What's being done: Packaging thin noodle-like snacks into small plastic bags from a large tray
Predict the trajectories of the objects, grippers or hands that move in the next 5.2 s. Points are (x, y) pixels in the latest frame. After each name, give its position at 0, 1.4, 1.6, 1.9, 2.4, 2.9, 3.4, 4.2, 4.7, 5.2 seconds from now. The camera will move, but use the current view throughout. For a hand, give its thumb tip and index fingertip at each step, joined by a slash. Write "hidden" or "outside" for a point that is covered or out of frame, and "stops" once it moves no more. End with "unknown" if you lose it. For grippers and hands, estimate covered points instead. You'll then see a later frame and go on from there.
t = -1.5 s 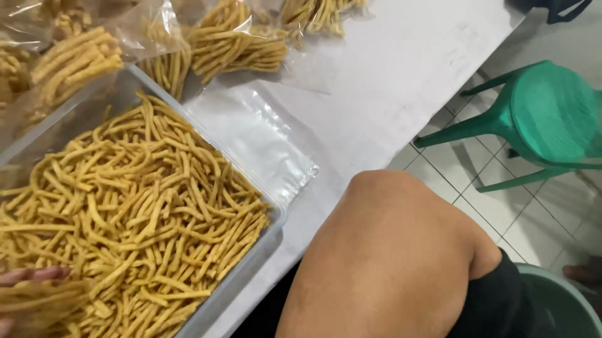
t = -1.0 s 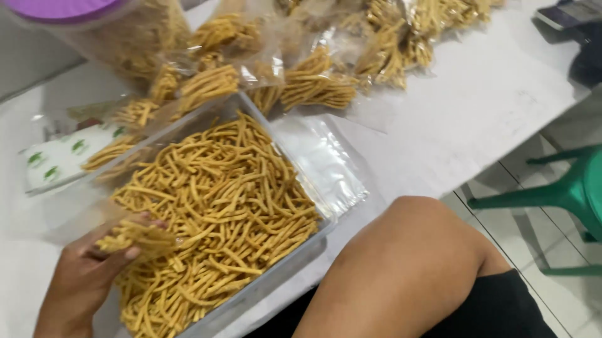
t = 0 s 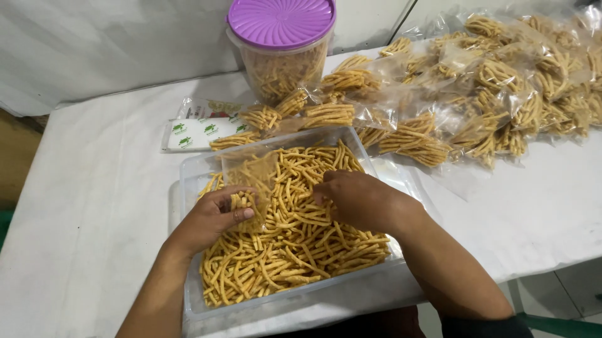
small clear bag of snack sticks: (248, 195) (94, 250) (125, 238) (197, 208) (232, 202) (245, 203) (251, 198) (238, 209) (237, 218) (230, 221)
left hand: (253, 209)/(257, 188) (103, 257)/(106, 227) (133, 245)/(105, 277) (201, 224)/(204, 195) (237, 219)/(241, 195) (246, 219)/(257, 199) (242, 226)/(258, 199) (246, 224)/(253, 203) (246, 224)/(259, 207) (242, 221)/(249, 198)

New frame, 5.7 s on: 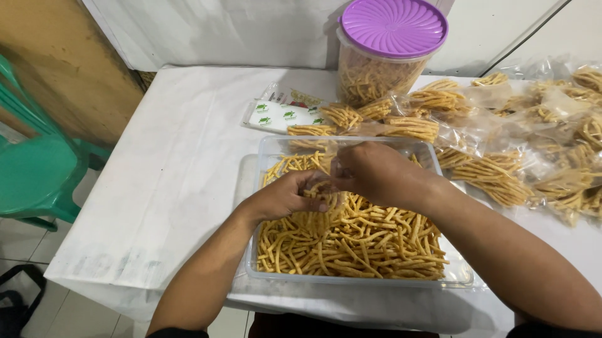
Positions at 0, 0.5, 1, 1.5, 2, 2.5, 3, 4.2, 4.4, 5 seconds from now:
small clear bag of snack sticks: (320, 199) (324, 190) (321, 188) (314, 183) (315, 181) (312, 181) (316, 161) (335, 164) (341, 168) (346, 169)
yellow snack stick: hidden hidden hidden hidden hidden hidden hidden (402, 139) (428, 116) (408, 136)
left hand: (329, 208)/(336, 187) (325, 207)/(334, 189) (326, 199)/(333, 184) (326, 191)/(330, 178) (329, 187)/(331, 179) (326, 190)/(330, 176) (319, 177)/(322, 159) (321, 177)/(329, 164) (323, 179)/(328, 159) (326, 184)/(330, 160)
right hand: (330, 192)/(348, 183) (334, 177)/(342, 172) (327, 177)/(344, 176) (326, 163)/(331, 161) (327, 165)/(331, 166) (328, 160)/(337, 160) (377, 175)/(381, 170) (416, 133)/(409, 123) (430, 125)/(426, 107) (427, 131)/(428, 122)

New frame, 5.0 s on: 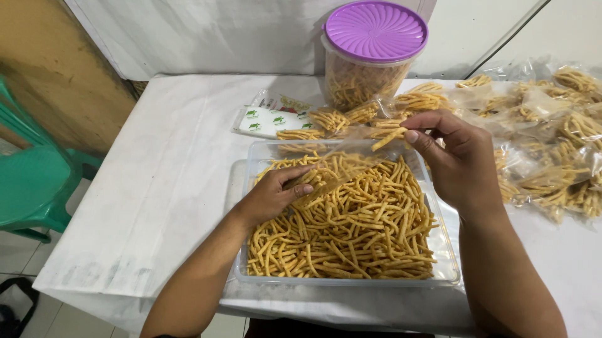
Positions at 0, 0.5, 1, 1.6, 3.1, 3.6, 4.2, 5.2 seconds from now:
small clear bag of snack sticks: (332, 173) (331, 177) (321, 182) (313, 192) (297, 161) (304, 158) (309, 160) (338, 177)
yellow snack stick: (388, 139) (368, 144) hidden hidden hidden hidden hidden hidden
yellow snack stick: hidden hidden hidden hidden hidden hidden (355, 160) (366, 151)
left hand: (312, 188)/(316, 165) (311, 190)/(317, 166) (313, 187)/(321, 170) (317, 207)/(321, 190) (304, 173)/(302, 155) (301, 170)/(305, 155) (306, 172)/(306, 153) (315, 192)/(324, 165)
right hand: (406, 134)/(406, 126) (381, 147)/(378, 138) (329, 162)/(325, 159) (316, 174)/(313, 173) (360, 161)/(357, 155) (355, 177)/(363, 175) (345, 170)/(343, 165) (380, 149)/(380, 144)

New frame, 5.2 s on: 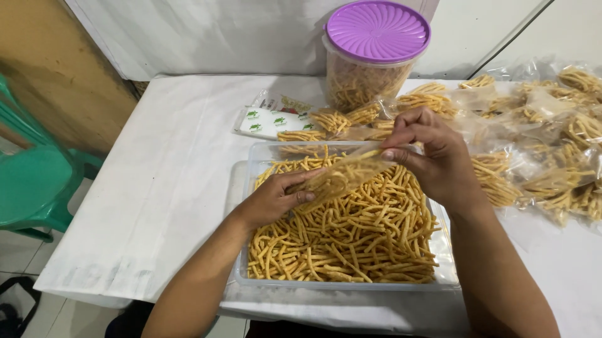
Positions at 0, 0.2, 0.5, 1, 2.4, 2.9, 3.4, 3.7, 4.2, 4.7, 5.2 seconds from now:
small clear bag of snack sticks: (339, 179) (338, 185) (337, 193) (336, 190) (306, 207) (304, 216) (315, 178) (282, 149) stops
left hand: (316, 195)/(325, 167) (318, 195)/(328, 172) (319, 200)/(329, 180) (320, 196)/(328, 180) (320, 219)/(328, 206) (315, 217)/(324, 210) (311, 199)/(317, 179) (286, 157)/(289, 145) (275, 149)/(280, 141) stops
right hand: (382, 153)/(382, 148) (359, 164)/(354, 159) (351, 170)/(355, 160) (356, 163)/(354, 159) (310, 211)/(310, 191) (301, 212)/(294, 202) (329, 143)/(345, 156) (342, 165)/(339, 167) (324, 194)/(318, 191) (324, 217)/(320, 213) (343, 171)/(338, 159)

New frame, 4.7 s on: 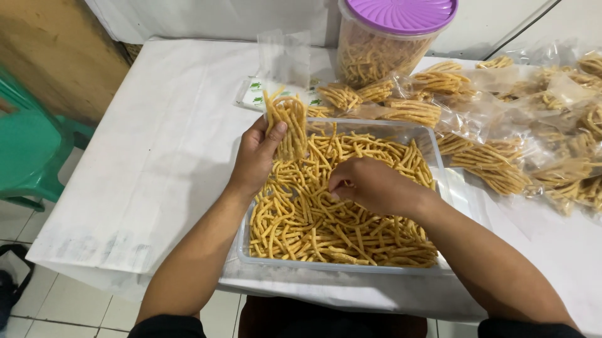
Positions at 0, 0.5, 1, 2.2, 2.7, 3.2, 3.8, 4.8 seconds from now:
small clear bag of snack sticks: (287, 120) (288, 120) (288, 120) (339, 133) (333, 166) (328, 175) (323, 182) (325, 173)
long yellow snack stick: hidden hidden hidden (409, 95) (361, 150) hidden hidden hidden
left hand: (284, 121)/(289, 115) (285, 122)/(289, 111) (285, 124)/(288, 114) (317, 161)/(323, 137) (321, 171)/(333, 160) (319, 166)/(334, 165) (322, 173)/(335, 170) (332, 189)/(333, 172)
right hand: (331, 196)/(327, 191) (354, 148)/(350, 135) (360, 198)/(369, 196) (415, 93)/(441, 68) (379, 135)/(372, 136) (363, 153)/(357, 150) (353, 163)/(350, 157) (347, 154)/(351, 146)

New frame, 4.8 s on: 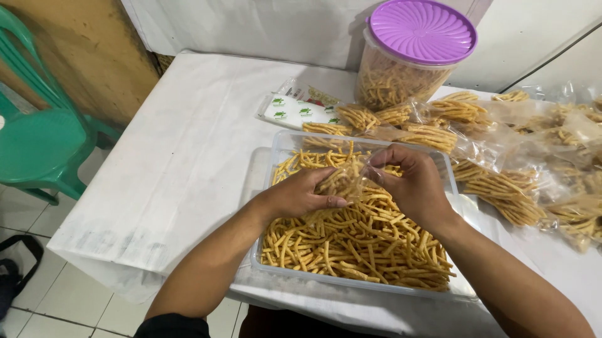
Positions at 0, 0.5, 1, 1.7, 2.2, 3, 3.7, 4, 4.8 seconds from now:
small clear bag of snack sticks: (340, 188) (338, 190) (341, 192) (337, 189) (330, 204) (325, 182) (448, 149) (412, 109) (362, 116)
left hand: (347, 204)/(348, 188) (345, 201)/(344, 189) (341, 181)/(353, 180) (343, 204)/(347, 187) (339, 212)/(349, 195) (332, 176)/(335, 169) (236, 119)/(255, 116) (231, 119)/(240, 117) (267, 124)/(269, 122)
right hand: (363, 172)/(368, 165) (361, 173)/(365, 165) (362, 177)/(367, 167) (358, 197)/(372, 205) (348, 198)/(360, 205) (323, 175)/(333, 166) (491, 125)/(485, 144) (456, 121)/(445, 127) (461, 222)/(480, 227)

